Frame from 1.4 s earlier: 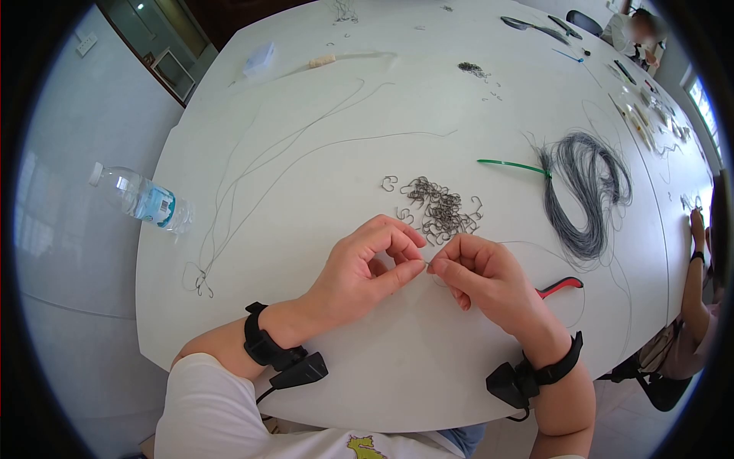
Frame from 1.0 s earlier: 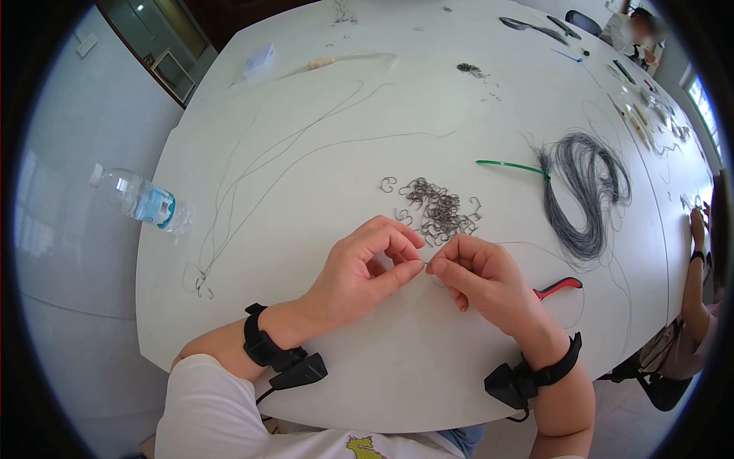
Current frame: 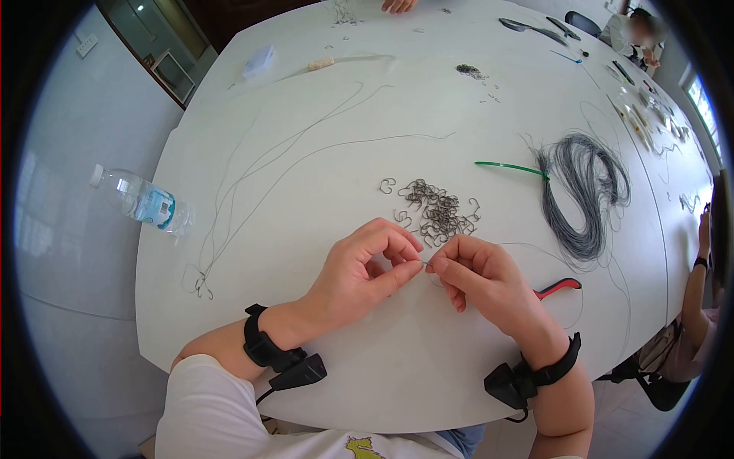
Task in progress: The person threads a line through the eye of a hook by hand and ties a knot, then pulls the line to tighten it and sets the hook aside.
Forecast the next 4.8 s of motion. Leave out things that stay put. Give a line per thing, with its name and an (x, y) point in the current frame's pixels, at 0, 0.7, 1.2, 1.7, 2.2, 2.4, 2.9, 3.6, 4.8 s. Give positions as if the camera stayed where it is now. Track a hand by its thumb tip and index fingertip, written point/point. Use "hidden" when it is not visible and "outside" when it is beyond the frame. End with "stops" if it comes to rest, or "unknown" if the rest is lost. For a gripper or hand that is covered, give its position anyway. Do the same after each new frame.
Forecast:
fishing hook tied to a thin line: (427, 265) (427, 263) (405, 283) (183, 299) (193, 288) (198, 278) (191, 275) (221, 341) (198, 268)
left hand: (411, 266)/(409, 266) (411, 265)/(412, 263) (374, 279)/(368, 276) (191, 284)/(187, 287) (178, 278)/(177, 281) (181, 264)/(178, 262) (148, 224)/(155, 224) (134, 281)/(157, 300) (194, 269)/(199, 257)
right hand: (438, 262)/(436, 274) (437, 264)/(437, 274) (445, 282)/(448, 285) (507, 255)/(515, 252) (408, 163)/(395, 134) (405, 197)/(402, 184) (438, 214)/(437, 198) (270, 347)/(261, 283) (401, 160)/(395, 112)

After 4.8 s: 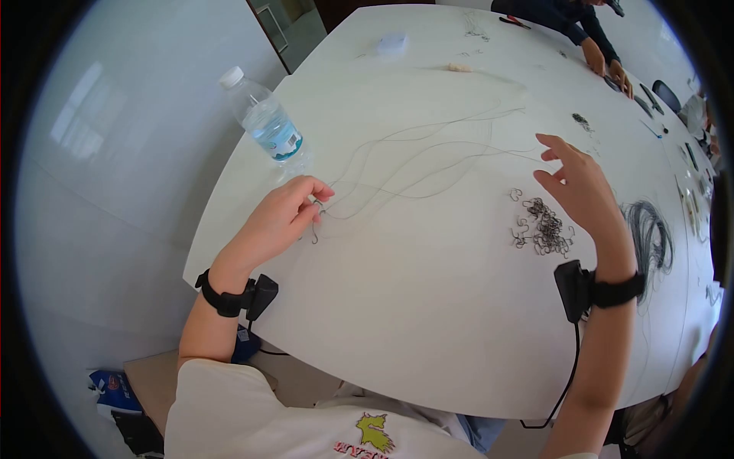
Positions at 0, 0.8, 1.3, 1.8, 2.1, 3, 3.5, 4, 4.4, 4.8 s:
bunch of thin lines with hooks: (407, 155) (398, 165) (417, 161) (435, 154) (429, 157) (432, 171) (452, 195) (424, 161) (500, 195) (700, 317)
left hand: (314, 207)/(324, 198) (309, 211)/(302, 206) (362, 229)/(352, 183) (349, 211)/(341, 210) (352, 219)/(345, 218) (355, 253)/(351, 249) (390, 271)/(391, 257) (367, 220)/(369, 220) (408, 273)/(408, 275) (457, 319)/(474, 302)
right hand: (541, 177)/(543, 138) (569, 206)/(567, 189) (577, 215)/(578, 197) (578, 219)/(578, 198) (556, 228)/(556, 209) (554, 230)/(555, 213) (412, 287)/(418, 251) (570, 164)/(554, 193) (703, 205)/(686, 231) unknown

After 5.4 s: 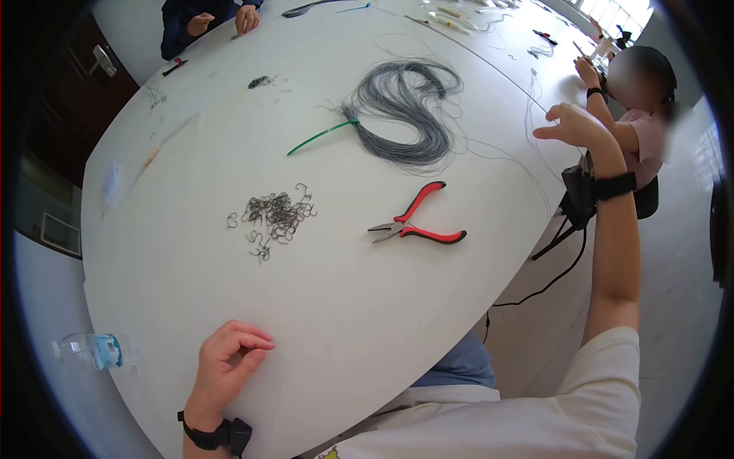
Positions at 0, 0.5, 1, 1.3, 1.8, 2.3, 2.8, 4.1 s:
single strand of gray fishing line: hidden (388, 160) (396, 166) (409, 163) (408, 164) (399, 151) (314, 243) (250, 312)
left hand: (261, 351)/(266, 347) (257, 346)/(261, 346) (258, 348)/(262, 347) (259, 347)/(263, 347) (258, 346)/(262, 346) (258, 346)/(262, 346) (253, 332)/(269, 328) (229, 316)/(229, 319)
right hand: (539, 130)/(550, 122) (401, 163)/(402, 158) (404, 154)/(411, 154) (416, 152)/(420, 153) (411, 146)/(418, 150) (410, 152)/(416, 148) (340, 245)/(334, 233) (268, 319)/(216, 291)

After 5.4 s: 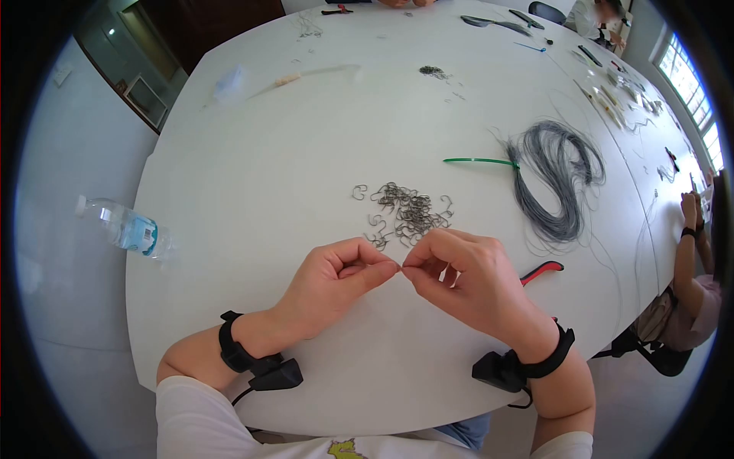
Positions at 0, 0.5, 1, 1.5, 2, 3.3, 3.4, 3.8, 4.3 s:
single strand of gray fishing line: (400, 269) (400, 262) (405, 270) (383, 267) (379, 268) (407, 274) (407, 275) (406, 270) (396, 257)
small metal fishing hook: hidden hidden hidden hidden hidden (450, 200) (447, 199) (434, 221) (393, 255)
left hand: (389, 268)/(392, 273) (379, 264)/(384, 262) (381, 271)/(384, 269) (371, 266)/(366, 269) (367, 258)/(361, 267) (386, 276)/(387, 276) (387, 275)/(389, 275) (387, 270)/(389, 272) (386, 262)/(387, 265)
right hand: (415, 271)/(422, 268) (434, 260)/(443, 249) (431, 268)/(437, 263) (362, 409)/outside (388, 375)/(332, 419) (462, 199)/(466, 195) (454, 200)/(460, 196) (442, 217)/(448, 217) (410, 253)/(407, 248)

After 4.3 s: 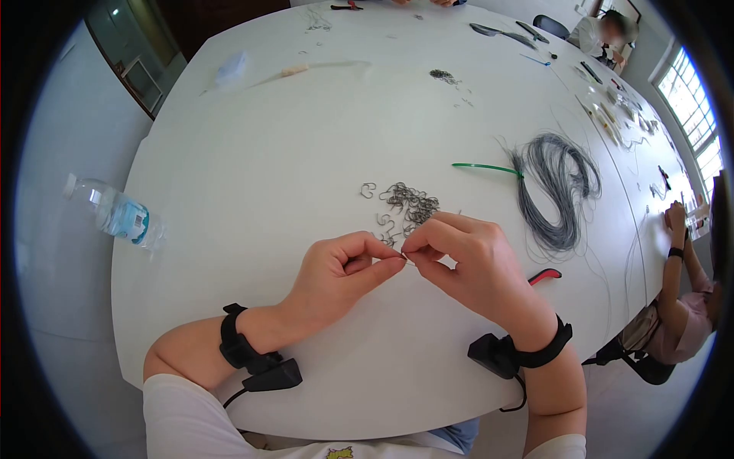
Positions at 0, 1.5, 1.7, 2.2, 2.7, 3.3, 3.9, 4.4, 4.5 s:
right hand: (421, 254)/(420, 249) (414, 266)/(424, 263) (413, 267)/(425, 266) (415, 269)/(425, 265) (412, 268)/(428, 263) (417, 266)/(424, 259) (420, 261)/(421, 246) (418, 261)/(428, 260) (418, 262)/(428, 262)

